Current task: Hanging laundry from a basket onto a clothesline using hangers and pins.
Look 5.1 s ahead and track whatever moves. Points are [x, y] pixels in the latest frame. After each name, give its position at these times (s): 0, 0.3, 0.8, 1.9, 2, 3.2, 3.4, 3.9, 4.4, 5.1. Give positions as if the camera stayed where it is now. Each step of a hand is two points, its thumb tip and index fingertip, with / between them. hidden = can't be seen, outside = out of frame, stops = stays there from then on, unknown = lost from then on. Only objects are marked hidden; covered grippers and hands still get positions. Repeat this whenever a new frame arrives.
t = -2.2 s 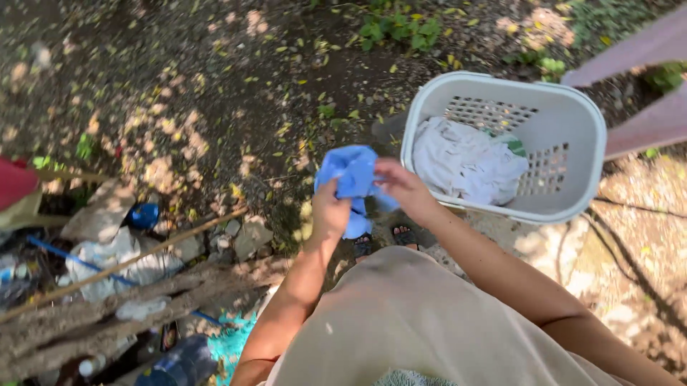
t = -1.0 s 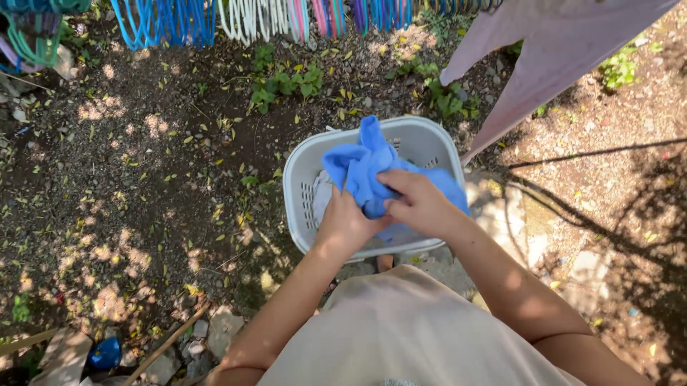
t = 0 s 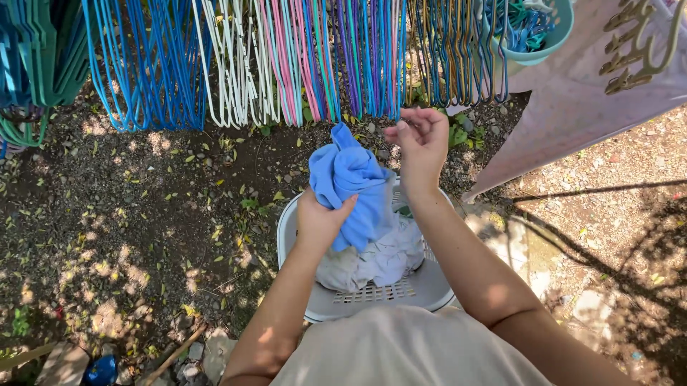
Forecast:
blue polo shirt: [352, 188] [353, 198] [350, 200] [342, 189] [337, 192] [250, 367] [252, 356] [278, 305] [263, 302] [240, 315]
blue wire hanger with dark hook: [403, 59] [401, 55] [403, 59] [435, 174] [428, 179] [225, 305] [257, 314] [255, 312] [246, 307] [212, 334]
left hand: [355, 198]/[342, 179] [352, 204]/[340, 187] [352, 209]/[340, 191] [343, 197]/[327, 184] [338, 199]/[321, 187] [254, 371]/[226, 343] outside/[229, 360] [250, 356]/[240, 340] [250, 360]/[246, 347] [241, 357]/[246, 345]
right hand: [403, 123]/[417, 111] [396, 110]/[405, 94] [397, 97]/[396, 74] [456, 201]/[447, 190] [453, 205]/[444, 197] [241, 292]/[248, 298] [254, 279]/[263, 280] [256, 296]/[256, 291] [259, 240]/[260, 230] [283, 311]/[266, 324]

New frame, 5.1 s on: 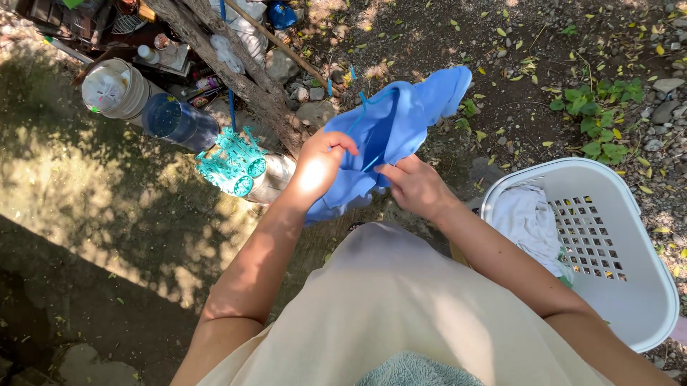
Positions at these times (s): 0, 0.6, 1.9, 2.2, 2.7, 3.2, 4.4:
blue polo shirt: [381, 139] [399, 148] [434, 138] [432, 139] [449, 153] [457, 188] outside
blue wire hanger with dark hook: [367, 118] [396, 142] [423, 142] [439, 143] [442, 154] [453, 201] outside
left hand: [340, 150]/[352, 153] [385, 169]/[382, 160] [404, 173]/[400, 160] [405, 168]/[409, 158] [408, 172]/[412, 158] [408, 190]/[414, 183] outside
right hand: [390, 181]/[379, 168] [399, 164]/[394, 154] [414, 170]/[406, 152] [416, 167]/[415, 156] [418, 171]/[421, 160] [413, 199]/[423, 193] outside

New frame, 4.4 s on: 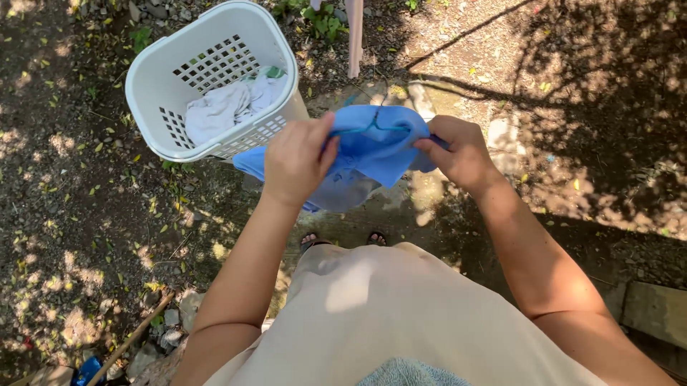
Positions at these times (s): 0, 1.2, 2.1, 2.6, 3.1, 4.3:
blue polo shirt: [360, 150] [365, 184] [381, 172] [347, 131] [348, 115] outside
blue wire hanger with dark hook: [374, 128] [369, 166] [407, 130] [372, 86] [393, 54] outside
left hand: [335, 138]/[329, 115] [333, 151]/[342, 151] [303, 147]/[305, 139] [266, 114]/[237, 90] [276, 47]/[284, 42] outside
right hand: [416, 148]/[416, 134] [453, 174]/[456, 166] [469, 168]/[475, 157] [440, 130]/[440, 127] [456, 127]/[463, 117] outside

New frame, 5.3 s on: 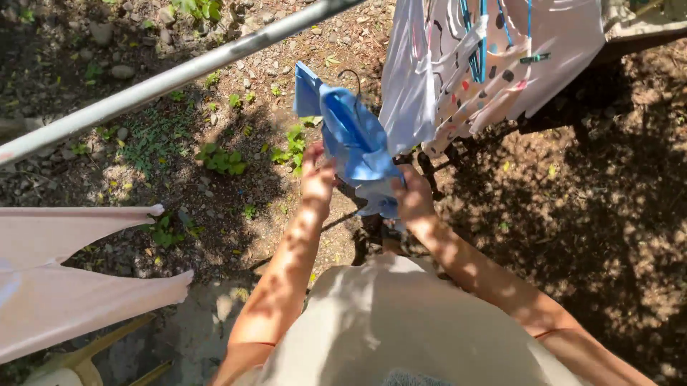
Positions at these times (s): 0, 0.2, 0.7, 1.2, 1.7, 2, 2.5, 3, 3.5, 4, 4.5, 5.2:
blue polo shirt: [354, 139] [360, 119] [364, 65] [312, 83] [299, 47] [299, 47] hidden hidden hidden hidden hidden hidden
blue wire hanger with dark hook: [354, 109] [364, 97] [372, 41] [300, 55] [295, 25] hidden hidden hidden hidden hidden hidden hidden
left hand: [331, 161]/[320, 149] [353, 149]/[355, 138] [378, 100]/[369, 85] [324, 89]/[315, 79] [263, 226]/[255, 223] [235, 313]/[226, 310] outside outside outside outside outside outside
right hand: [395, 180]/[391, 175] [401, 166]/[398, 166] [403, 130]/[400, 128] [343, 132]/[342, 111] [285, 181]/[280, 182] [248, 230]/[247, 232] outside outside outside outside outside outside

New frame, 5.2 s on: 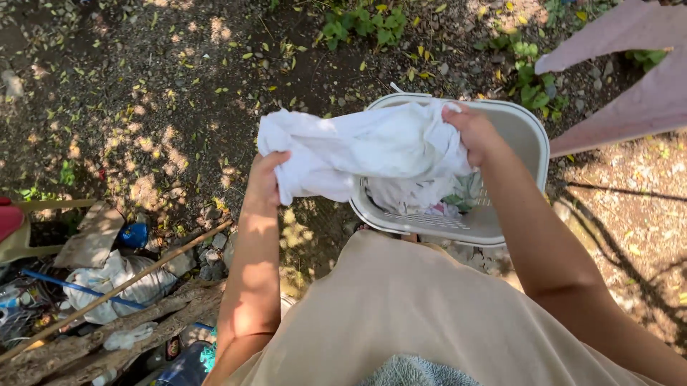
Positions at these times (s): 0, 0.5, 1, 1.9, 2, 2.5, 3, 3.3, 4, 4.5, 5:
white shirt: [365, 150] [369, 169] [301, 173] [307, 181] [310, 179] [294, 194] [296, 203] [236, 167] [276, 199] [301, 205] [288, 221]
left hand: [288, 153]/[293, 137] [358, 180]/[347, 144] [273, 209]/[251, 184] [302, 195]/[306, 185] [291, 205]/[292, 202] [219, 212]/[225, 195] [235, 228]/[200, 215] [150, 233]/[148, 217] [244, 210]/[238, 200] [251, 208]/[242, 211] [257, 224]/[250, 208]
right hand: [442, 112]/[433, 112] [397, 172]/[373, 151] [357, 128]/[352, 126] [367, 174]/[347, 162] [373, 152]/[361, 139] [348, 132]/[347, 142] [330, 131]/[323, 121] [339, 114]/[321, 90] [332, 182]/[323, 166] [330, 157]/[329, 157] [332, 196]/[323, 201]

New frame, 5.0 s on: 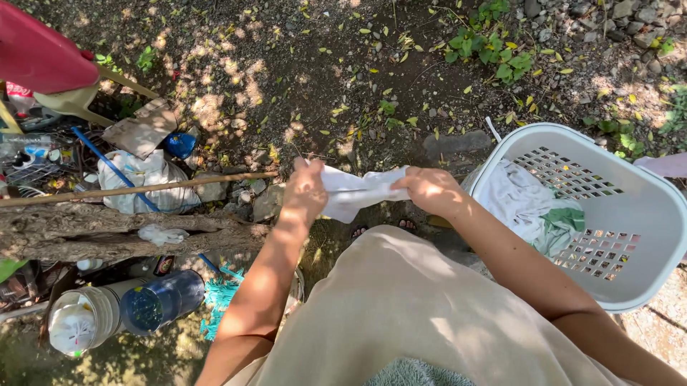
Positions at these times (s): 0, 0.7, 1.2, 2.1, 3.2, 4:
white shirt: [360, 191] [361, 196] [357, 152] [391, 160] [440, 150] [399, 140]
left hand: [324, 179]/[326, 162] [323, 176]/[319, 176] [325, 138]/[318, 128] [358, 121]/[368, 114] [409, 113]/[425, 114] [387, 127]/[409, 122]
right hand: [408, 189]/[396, 189] [410, 176]/[411, 174] [403, 191]/[405, 183] [438, 173]/[436, 157] [473, 184]/[484, 185] [477, 99]/[513, 74]

